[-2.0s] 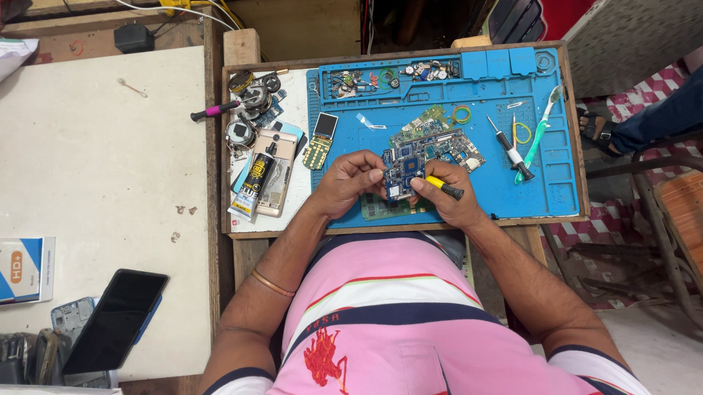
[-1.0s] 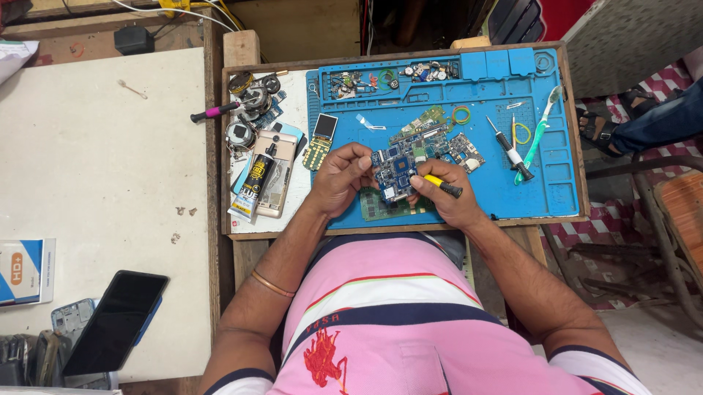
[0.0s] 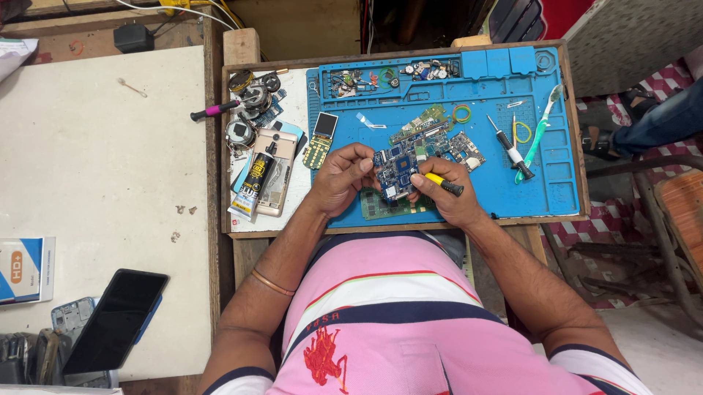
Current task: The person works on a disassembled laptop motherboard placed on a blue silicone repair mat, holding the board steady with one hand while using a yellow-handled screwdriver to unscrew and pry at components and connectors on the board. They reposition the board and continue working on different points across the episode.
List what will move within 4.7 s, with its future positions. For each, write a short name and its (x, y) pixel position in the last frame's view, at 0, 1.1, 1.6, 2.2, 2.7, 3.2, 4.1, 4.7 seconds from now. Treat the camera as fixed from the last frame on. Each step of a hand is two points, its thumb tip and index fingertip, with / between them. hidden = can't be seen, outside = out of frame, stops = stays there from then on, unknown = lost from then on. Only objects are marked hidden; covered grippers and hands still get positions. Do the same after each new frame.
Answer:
blue laptop motherboard: (401, 165) (418, 147) (419, 149) (419, 150) (419, 151) (419, 149) (416, 152) (416, 154)
yellow-handled screwdriver: (435, 179) (447, 169) (441, 172) stops
left hand: (367, 162)/(375, 162) (388, 182)/(393, 180) (383, 174)/(389, 176) stops
right hand: (416, 178)/(414, 184) (428, 165)/(425, 170) (422, 172)/(425, 178) (421, 173)/(426, 179) (421, 173)/(424, 178) (423, 171)/(425, 173) (420, 173)/(421, 178) (420, 174)/(419, 178)

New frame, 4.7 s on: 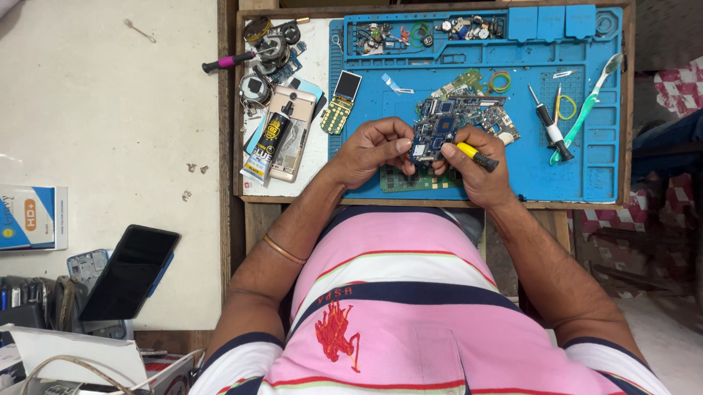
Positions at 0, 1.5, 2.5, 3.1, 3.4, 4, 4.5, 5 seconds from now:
blue laptop motherboard: (445, 125) (428, 141) (449, 132) (457, 126) (463, 121) (461, 122) (461, 121) (453, 122)
yellow-handled screwdriver: (467, 150) (458, 159) (469, 150) (475, 146) (478, 143) (476, 143) (477, 141) (482, 141)
left hand: (406, 142)/(411, 146) (391, 131)/(397, 134) (412, 152)/(416, 150) (409, 142)/(416, 139) (414, 141)/(416, 131) (414, 140)/(415, 124) (415, 144)/(417, 128) (429, 175)/(419, 119)
right hand: (447, 147)/(445, 152) (438, 159)/(437, 164) (448, 147)/(449, 154) (453, 143)/(446, 139) (454, 138)/(450, 132) (453, 138)/(447, 131) (453, 137)/(447, 131) (462, 132)/(457, 142)

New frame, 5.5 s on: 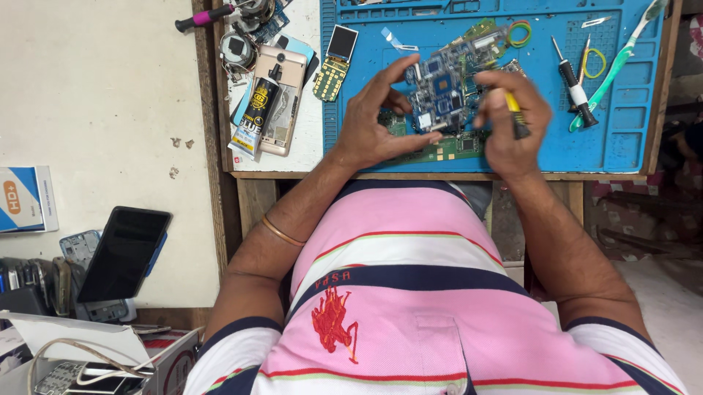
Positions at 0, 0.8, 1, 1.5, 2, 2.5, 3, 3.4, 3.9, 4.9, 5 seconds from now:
blue laptop motherboard: (444, 84) (450, 88) (446, 89) (441, 79) (452, 70) (444, 96) (452, 88) (454, 85) (451, 86) (468, 78) (470, 77)
yellow-handled screwdriver: (511, 102) (492, 117) (491, 116) (505, 116) (509, 111) (489, 110) (480, 115) stops
left hand: (436, 144)/(414, 57) (438, 145)/(422, 63) (438, 145)/(422, 63) (437, 136)/(411, 52) (433, 130)/(407, 52) (430, 153)/(416, 60) (420, 125)/(427, 75) (418, 125)/(424, 78) (416, 122)/(422, 76) (415, 106)/(421, 78) (414, 106)/(420, 79)
right hand: (496, 94)/(482, 85) (475, 118)/(472, 93) (474, 117)/(471, 92) (492, 116)/(484, 104) (497, 109)/(490, 106) (472, 108)/(466, 102) (457, 113)/(456, 117) (454, 112)/(455, 116) (453, 112)/(454, 116) (457, 108)/(455, 111) (457, 108)/(454, 110)

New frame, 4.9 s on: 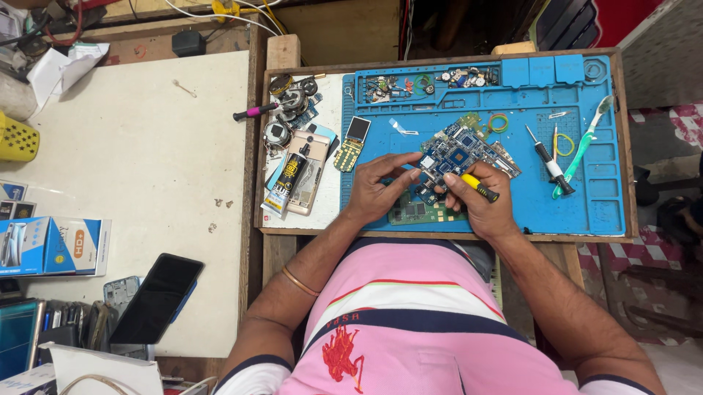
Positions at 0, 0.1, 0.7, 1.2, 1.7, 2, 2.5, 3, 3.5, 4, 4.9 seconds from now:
blue laptop motherboard: (458, 155) (459, 154) (458, 154) (451, 161) (444, 167) (446, 168) (450, 168) (451, 163) (452, 162) (457, 157) (459, 156)
left hand: (416, 175)/(420, 154) (416, 175)/(420, 155) (415, 176)/(416, 160) (424, 187)/(420, 145) (429, 206)/(420, 145) (431, 215)/(424, 146) (431, 211)/(425, 146) (431, 202)/(424, 145) (432, 200)/(425, 148) (427, 188)/(425, 151) (425, 185)/(425, 154)
right hand: (451, 178)/(450, 180) (451, 177)/(450, 179) (450, 177)/(447, 176) (445, 186)/(441, 185) (441, 190)/(438, 192) (441, 191)/(439, 193) (446, 193)/(444, 195) (445, 186)/(442, 189) (446, 186)/(441, 188) (450, 180)/(445, 180) (450, 178)/(446, 178)

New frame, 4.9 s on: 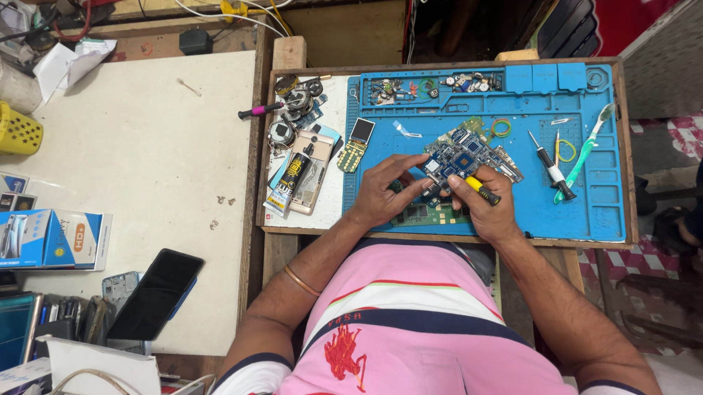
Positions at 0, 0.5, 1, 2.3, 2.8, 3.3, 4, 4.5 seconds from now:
left hand: (428, 187)/(428, 156) (427, 187)/(424, 161) (426, 188)/(426, 158) (428, 187)/(426, 163) (426, 182)/(423, 167) (426, 186)/(423, 162) (428, 188)/(429, 165) (428, 191)/(428, 170)

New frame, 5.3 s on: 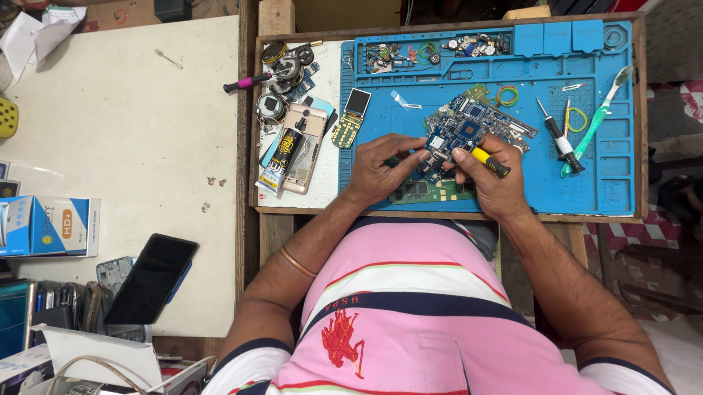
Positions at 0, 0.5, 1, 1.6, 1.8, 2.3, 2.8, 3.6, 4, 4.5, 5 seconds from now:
blue laptop motherboard: (467, 128) (468, 129) (469, 129) (468, 128) (467, 128) (468, 129) (468, 128) (464, 134) (460, 139) (452, 139) (450, 140)
left hand: (424, 157)/(425, 143) (427, 160)/(427, 143) (430, 165)/(433, 134) (427, 161)/(430, 142) (427, 161)/(429, 144) (426, 160)/(427, 147) (428, 162)/(431, 135) (422, 152)/(427, 145) (418, 156)/(424, 154) (415, 161)/(420, 162) (415, 163)/(420, 165)

